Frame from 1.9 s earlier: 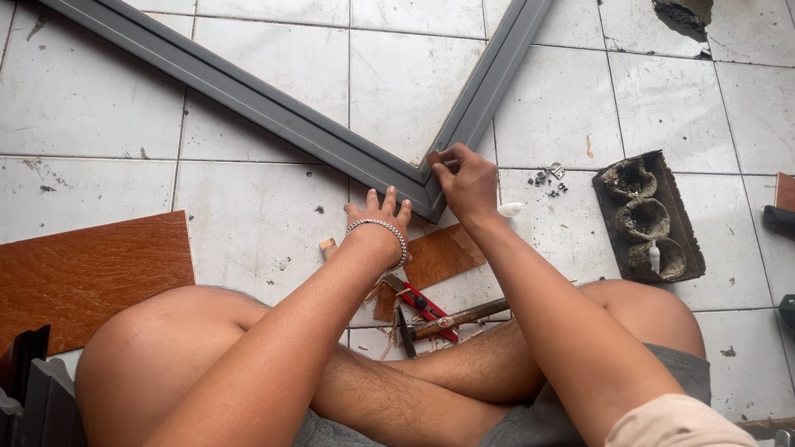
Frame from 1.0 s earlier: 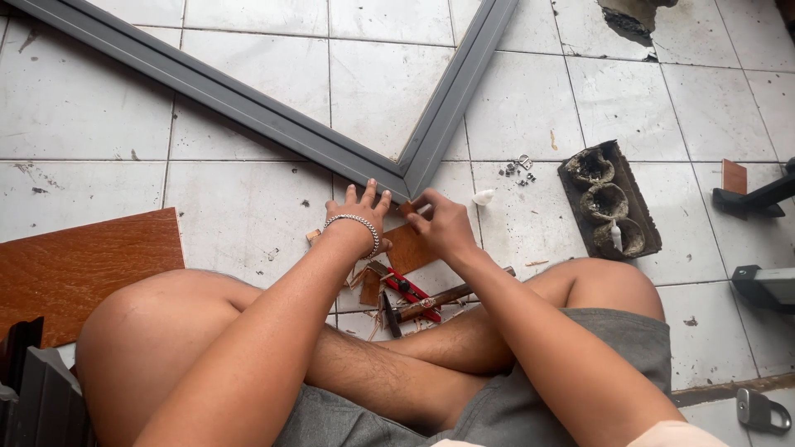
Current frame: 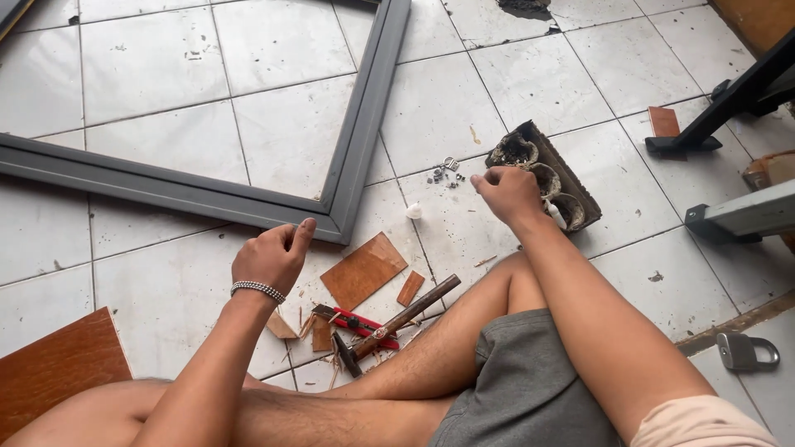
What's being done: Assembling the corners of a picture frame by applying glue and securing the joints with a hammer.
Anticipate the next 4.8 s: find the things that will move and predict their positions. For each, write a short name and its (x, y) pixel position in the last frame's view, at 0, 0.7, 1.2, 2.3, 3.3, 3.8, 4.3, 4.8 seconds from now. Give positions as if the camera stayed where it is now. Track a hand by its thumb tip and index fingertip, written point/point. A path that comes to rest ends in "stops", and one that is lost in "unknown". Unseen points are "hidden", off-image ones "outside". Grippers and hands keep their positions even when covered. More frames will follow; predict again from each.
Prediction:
small metal corner fastener: hidden (441, 163) (386, 249) (359, 271) (339, 200) stops
small metal corner fastener: hidden hidden hidden (357, 267) (284, 206) (289, 206) (294, 208) (302, 213)
left hand: (314, 223)/(296, 264) (319, 260)/(311, 251) (352, 277)/(348, 256) (359, 267)/(360, 259) (285, 205)/(286, 202) (287, 204)/(290, 204) (295, 211)/(295, 208) (303, 216)/(301, 214)
right hand: (477, 178)/(482, 189) (441, 171)/(440, 167) (398, 236)/(390, 250) (372, 253)/(366, 259) (343, 201)/(332, 190) (346, 204)/(333, 180) (350, 205)/(335, 182) (369, 214)/(367, 200)

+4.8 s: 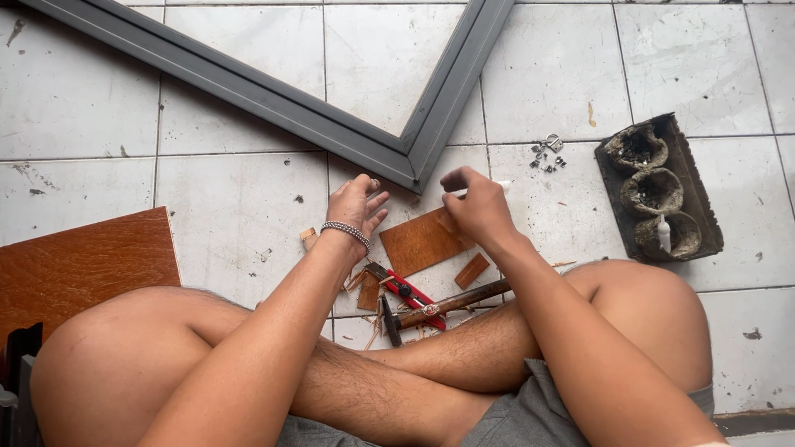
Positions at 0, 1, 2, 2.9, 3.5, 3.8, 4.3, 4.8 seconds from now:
gray picture frame: (410, 163) (417, 165) (418, 166) (370, 171) stops
square brown plywood piece: (425, 241) (411, 204) (411, 204) (387, 217) stops
small metal corner fastener: (417, 181) (417, 181) hidden hidden (372, 193) (368, 194) (370, 199) (368, 207)
small metal corner fastener: (374, 184) (355, 151) hidden hidden hidden hidden hidden hidden
left hand: (375, 189)/(371, 184) (356, 159)/(352, 152) (382, 167)/(381, 198) (359, 280)/(360, 267) (367, 236)/(361, 241) (360, 255)/(360, 250) (354, 265)/(353, 265) (353, 249)/(361, 218)
right hand: (448, 200)/(448, 182) (434, 220)/(439, 191) (445, 166)/(447, 170) (412, 182)/(421, 174) (382, 195)/(369, 172) (380, 197)/(366, 174) (377, 201)/(367, 176) (380, 201)/(367, 192)

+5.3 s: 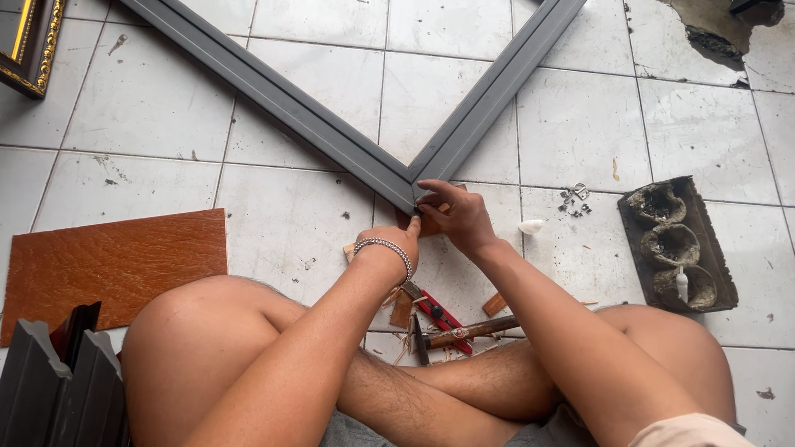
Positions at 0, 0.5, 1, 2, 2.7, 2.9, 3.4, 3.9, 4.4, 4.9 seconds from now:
wooden-handled hammer: (470, 332) (470, 332) (470, 332) (470, 332) (467, 307) (484, 232) (462, 228) (446, 235) (457, 227) (447, 232)
left hand: (400, 247)/(411, 222) (400, 247)/(411, 222) (391, 238)/(398, 216) (395, 239)/(403, 218) (389, 259)/(392, 252) (395, 259)/(404, 226) (398, 250)/(414, 222) (401, 243)/(412, 229) stops
right hand: (426, 207)/(420, 181) (425, 207)/(422, 178) (425, 208)/(417, 201) (423, 207)/(419, 197) (491, 334)/(483, 315) (487, 258)/(483, 246) (474, 265)/(473, 224) (459, 266)/(445, 228) (465, 261)/(458, 219) (458, 264)/(447, 222)

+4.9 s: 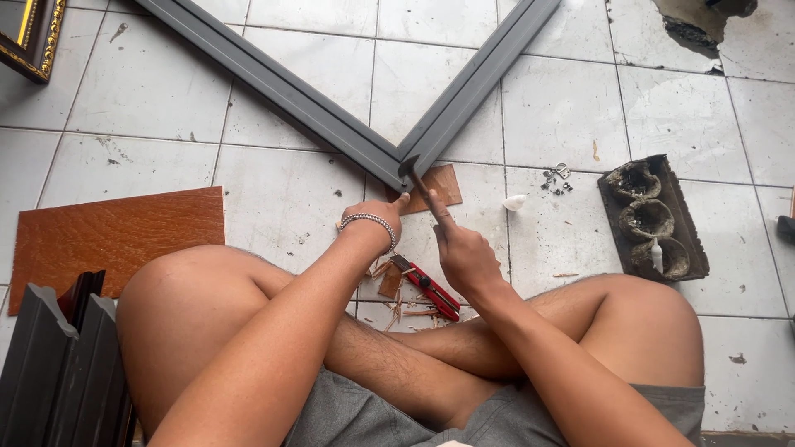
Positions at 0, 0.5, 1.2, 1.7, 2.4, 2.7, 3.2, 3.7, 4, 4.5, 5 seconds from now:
wooden-handled hammer: (434, 206) (429, 209) (433, 206) (451, 214) (454, 267) stops
small metal corner fastener: hidden hidden hidden hidden (425, 197) (425, 170) (409, 162) (403, 169) stops
left hand: (386, 217)/(400, 202) (384, 221)/(395, 213) (387, 217)/(397, 206) (389, 217)/(401, 200) (397, 138)/(431, 173) (401, 111)/(407, 146) (378, 187)/(383, 159) (379, 184)/(383, 159) stops
right hand: (441, 228)/(430, 189) (437, 232)/(424, 193) (438, 228)/(429, 189) (455, 226)/(446, 234) (434, 200)/(435, 188) (423, 164)/(422, 170) (411, 161)/(409, 148) (410, 170)/(408, 135) (410, 171)/(408, 135) (409, 171)/(408, 135) (412, 167)/(416, 129)

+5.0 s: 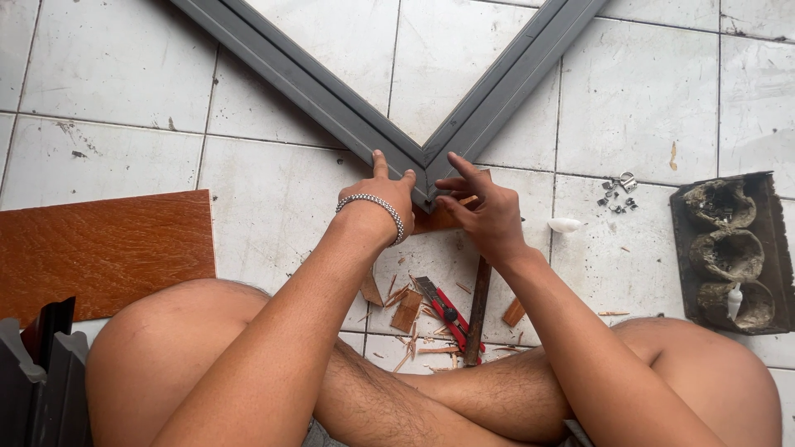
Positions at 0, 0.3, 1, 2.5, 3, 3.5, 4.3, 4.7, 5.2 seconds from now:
wooden-handled hammer: (481, 289) (481, 289) (502, 231) (468, 245) (462, 246) (465, 249) stops
left hand: (405, 213)/(405, 178) (403, 216)/(407, 177) (399, 259)/(399, 197) (381, 257)/(410, 202) (381, 256)/(410, 201) (382, 251)/(412, 200) (389, 260)/(410, 200) stops
right hand: (442, 196)/(452, 148) (473, 254)/(498, 255) (517, 299)/(518, 268) (481, 308)/(488, 309) (476, 305)/(482, 308) (475, 302)/(483, 305) (476, 305)/(481, 306) (481, 303)/(484, 303) (483, 302)/(488, 301)

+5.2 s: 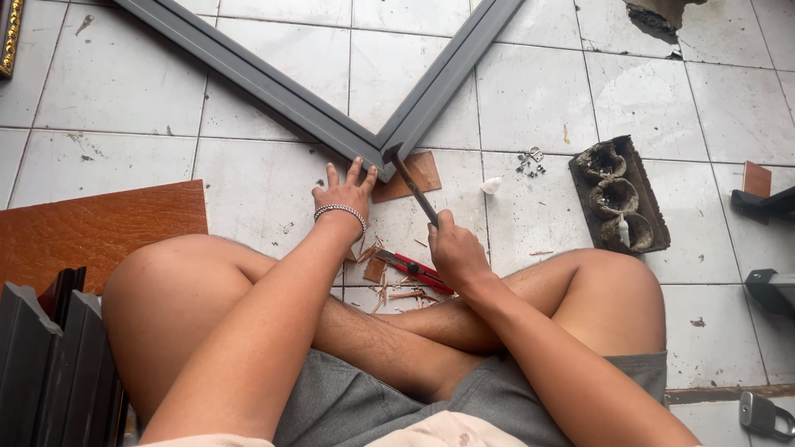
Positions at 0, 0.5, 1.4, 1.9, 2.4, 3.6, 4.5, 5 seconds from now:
gray picture frame: (380, 156) (380, 156) (380, 156) (380, 156) (376, 142) (383, 151) (382, 149) (388, 130)
wooden-handled hammer: (421, 199) (442, 202) (429, 222) stops
thin tan wood strip: hidden hidden (344, 224) (344, 224) (331, 236) (371, 113) (376, 108) (376, 108)
left hand: (361, 222)/(371, 171) (362, 218)/(374, 168) (378, 152)/(351, 115) (361, 155)/(354, 126) (362, 80)/(364, 123) (360, 133)/(344, 146) (364, 130)/(342, 145) (411, 149)/(389, 121)
right hand: (432, 227)/(437, 231) (445, 220)/(453, 241) (391, 149)/(393, 175) (403, 169)/(409, 189) (331, 222)/(343, 217) (361, 93)/(363, 81) (370, 79)/(377, 68) (567, 146)/(570, 141)

